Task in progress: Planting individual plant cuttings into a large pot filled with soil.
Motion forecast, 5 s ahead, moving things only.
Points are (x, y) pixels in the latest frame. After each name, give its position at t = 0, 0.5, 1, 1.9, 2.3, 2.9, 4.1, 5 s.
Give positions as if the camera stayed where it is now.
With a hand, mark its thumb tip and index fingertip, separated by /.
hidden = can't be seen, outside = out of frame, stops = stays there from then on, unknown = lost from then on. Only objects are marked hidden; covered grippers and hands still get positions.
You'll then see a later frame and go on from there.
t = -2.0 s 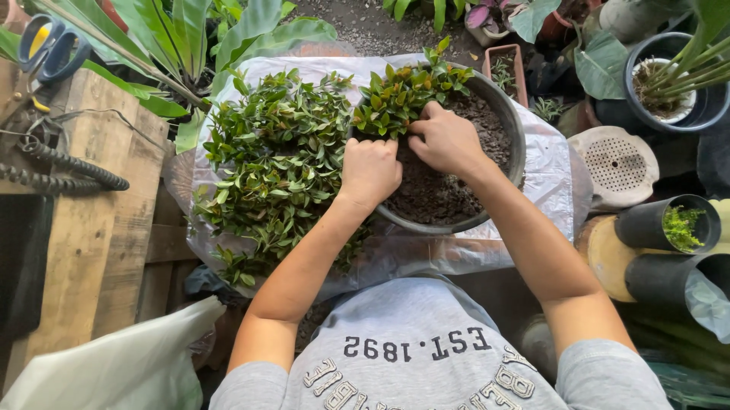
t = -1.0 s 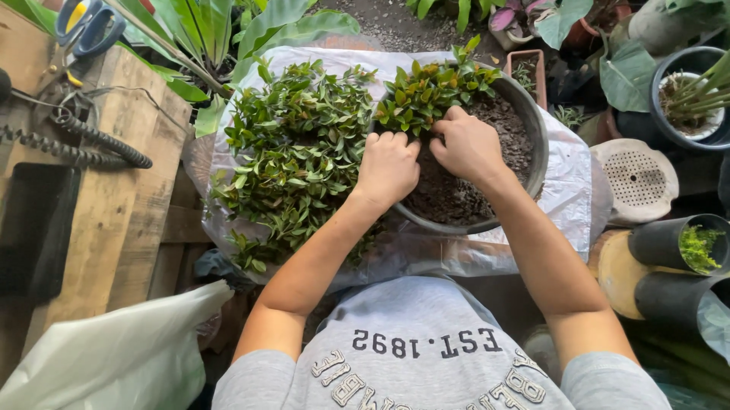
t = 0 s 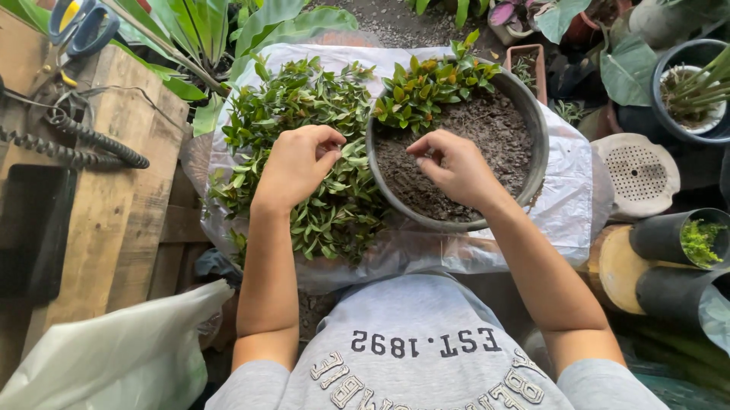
small leafy plant cutting: (341, 148) (441, 133) (464, 146) (469, 112) (454, 116) (471, 107) (432, 108) hidden
left hand: (338, 155)/(341, 143) (411, 148)/(416, 139) (432, 159)/(442, 147) (420, 147)/(426, 111) (413, 149)/(423, 113) (421, 144)/(429, 117) (420, 145)/(421, 132) (424, 147)/(418, 139)
right hand: (419, 163)/(413, 151) (429, 149)/(430, 126) (456, 149)/(451, 138) (456, 112)/(460, 104) (450, 115)/(453, 107) (464, 108)/(469, 99) (441, 115)/(437, 111) (440, 126)/(441, 122)

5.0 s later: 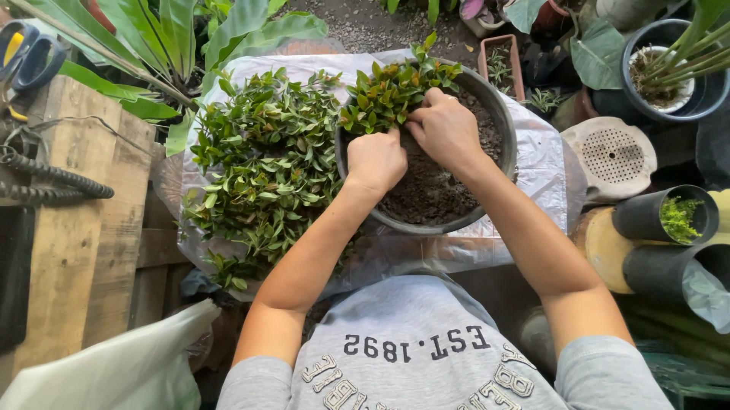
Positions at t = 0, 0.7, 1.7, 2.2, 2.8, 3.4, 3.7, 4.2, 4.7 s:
yellow-green leafy plant cutting: hidden hidden hidden hidden hidden hidden (325, 128) (353, 143) (375, 144)
left hand: (397, 148)/(392, 140) (396, 146)/(391, 143) (394, 148)/(390, 148) (400, 155)/(394, 145) (370, 152)/(374, 135) (320, 120)/(325, 114) (315, 131)/(319, 123) (341, 148)/(346, 135) (365, 139)/(369, 126)
right hand: (410, 126)/(411, 122) (413, 125)/(408, 120) (417, 127)/(409, 120) (414, 128)/(412, 126) (418, 130)/(415, 121) (405, 165)/(397, 150) (395, 162)/(386, 149) (373, 157)/(363, 140) (387, 164)/(378, 138)

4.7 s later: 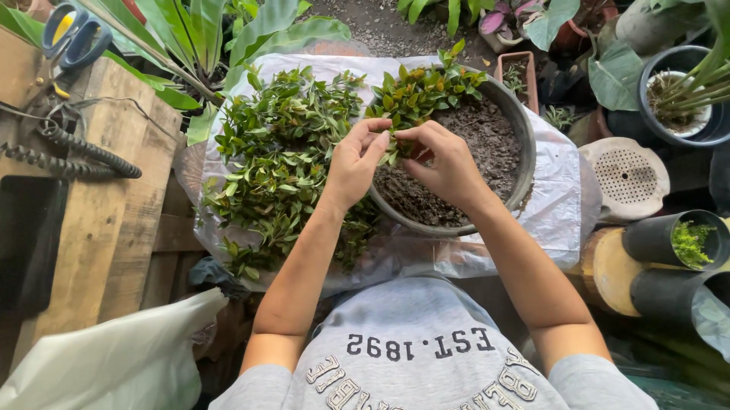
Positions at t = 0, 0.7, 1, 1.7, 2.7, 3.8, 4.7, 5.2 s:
yellow-green leafy plant cutting: (395, 142) (432, 129) (432, 131) (428, 126) (409, 127) (394, 139) (391, 138) (402, 143)
left hand: (384, 137)/(389, 124) (405, 158)/(404, 143) (408, 159)/(403, 145) (409, 157)/(406, 143) (407, 153)/(402, 137) (414, 145)/(414, 140) (412, 132)/(409, 130) (426, 140)/(425, 140)
right hand: (404, 163)/(398, 136) (430, 139)/(428, 128) (428, 142)/(427, 132) (423, 143)/(424, 125) (418, 148)/(418, 136) (427, 152)/(433, 152) (432, 157)/(433, 153) (440, 149)/(444, 145)

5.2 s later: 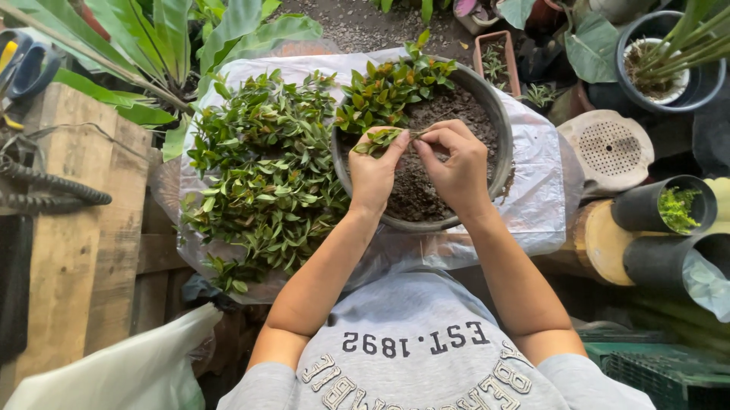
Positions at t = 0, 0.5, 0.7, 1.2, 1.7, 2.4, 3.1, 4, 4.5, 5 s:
yellow-green leafy plant cutting: (380, 139) (394, 134) (411, 138) (414, 136) (440, 123) (455, 96) (426, 79) (409, 86) (404, 88) (406, 91)
left hand: (404, 134)/(403, 134) (420, 135)/(411, 135) (430, 145)/(421, 139) (427, 150)/(421, 123) (419, 141)/(410, 117) (414, 144)/(421, 132) (396, 141)/(400, 119) (397, 141)/(398, 128) (397, 141)/(401, 120) (410, 152)/(412, 126)
right hand: (418, 142)/(422, 138) (538, 143)/(542, 133) (527, 180)/(528, 170) (501, 147)/(501, 137) (426, 147)/(431, 127) (442, 113)/(443, 100) (417, 92)/(419, 73) (414, 101)/(416, 89) (412, 107)/(412, 95) (412, 112)/(415, 96)

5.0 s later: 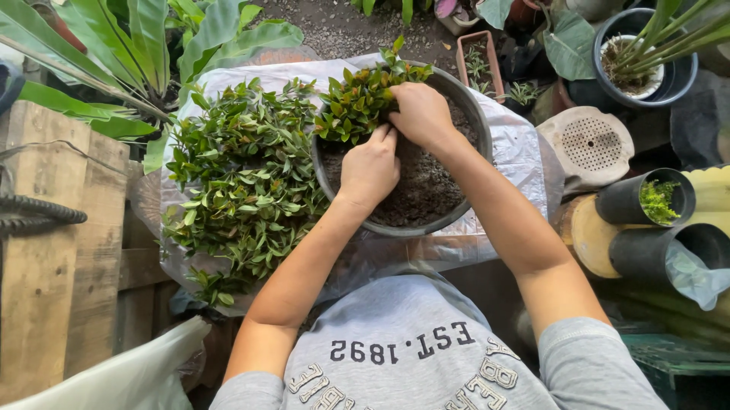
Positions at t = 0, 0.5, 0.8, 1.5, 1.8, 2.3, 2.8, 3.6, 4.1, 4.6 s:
small green leafy plant cutting: hidden hidden hidden hidden hidden hidden hidden hidden (282, 202) (358, 162)
left hand: (391, 156)/(392, 131) (395, 151)/(388, 122) (395, 151)/(389, 136) (389, 156)/(384, 136) (389, 157)/(384, 139) (389, 155)/(383, 133) (391, 151)/(389, 137) (352, 166)/(352, 157) (281, 207)/(281, 200) (354, 191)/(352, 175)
right hand: (392, 117)/(394, 100) (405, 120)/(402, 116) (404, 119)/(398, 117) (390, 119)/(394, 111) (392, 122)/(396, 113) (395, 122)/(399, 118) (397, 122)/(397, 121) (409, 141)/(408, 132) (406, 170)/(403, 160) (395, 179)/(398, 174)

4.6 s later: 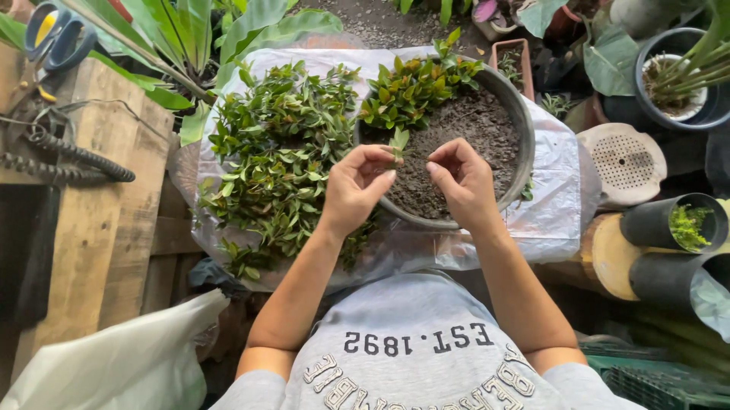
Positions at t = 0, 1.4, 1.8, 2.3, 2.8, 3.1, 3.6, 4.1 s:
small green leafy plant cutting: (398, 145) (435, 139) (430, 137) (438, 148) (429, 130) (428, 114) (454, 133) (481, 104)
left hand: (391, 173)/(391, 157) (449, 153)/(444, 144) (450, 144)/(445, 135) (459, 153)/(458, 143) (451, 137)/(448, 128) (438, 128)/(438, 114) (444, 155)/(448, 131) (446, 137)/(450, 124)
right hand: (431, 167)/(434, 162) (469, 162)/(475, 151) (466, 164)/(468, 140) (466, 159)/(461, 152) (470, 168)/(472, 166) (534, 190)/(536, 184) (517, 171)/(519, 163) (468, 117)/(469, 108)

